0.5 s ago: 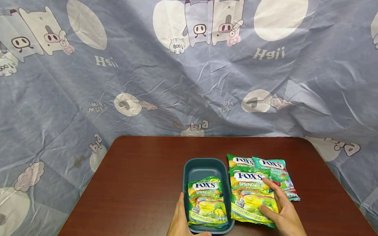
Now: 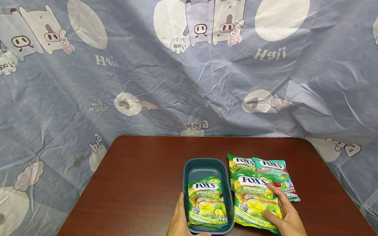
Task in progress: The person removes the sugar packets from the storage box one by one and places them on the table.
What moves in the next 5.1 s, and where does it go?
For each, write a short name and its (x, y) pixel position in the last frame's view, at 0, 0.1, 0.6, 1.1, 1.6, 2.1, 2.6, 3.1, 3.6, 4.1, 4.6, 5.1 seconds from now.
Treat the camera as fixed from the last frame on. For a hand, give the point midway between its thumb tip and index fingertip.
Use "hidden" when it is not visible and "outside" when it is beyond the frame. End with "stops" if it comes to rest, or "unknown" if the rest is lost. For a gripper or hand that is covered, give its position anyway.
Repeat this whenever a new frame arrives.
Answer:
green and yellow Fox's candy packet: (257, 202) (258, 203) (257, 207) (254, 209) (252, 210) stops
right hand: (270, 197) (271, 199) (270, 201) (267, 206) (262, 209) (263, 206) (272, 202) (278, 196) (267, 188) (254, 181) (242, 177) (231, 181)

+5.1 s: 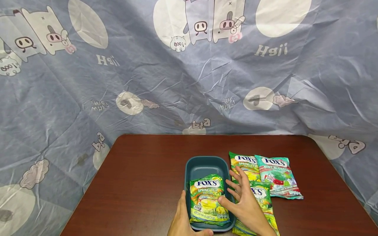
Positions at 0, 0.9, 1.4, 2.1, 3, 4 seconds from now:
right hand: (232, 179) (216, 188) (215, 188) (216, 185) (216, 187) (208, 195)

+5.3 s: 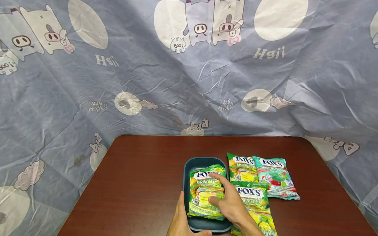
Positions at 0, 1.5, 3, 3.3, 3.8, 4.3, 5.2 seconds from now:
green and yellow Fox's candy packet: (207, 193) (226, 191) (267, 196) (273, 198) (284, 204) (289, 210) (287, 213)
right hand: (213, 186) (233, 184) (273, 189) (280, 189) (292, 195) (298, 203) (294, 208)

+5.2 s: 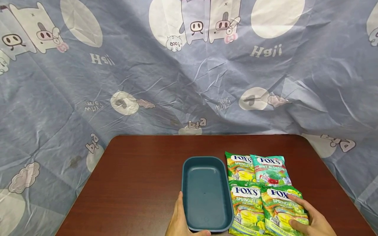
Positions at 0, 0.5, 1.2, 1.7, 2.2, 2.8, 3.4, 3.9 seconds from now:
left hand: (198, 208) (197, 208) (198, 208) (197, 208) (197, 206) (188, 199) (183, 195) (184, 196)
right hand: (292, 206) (293, 207) (301, 201) (305, 193) (295, 189) (280, 185) (260, 178) (244, 180)

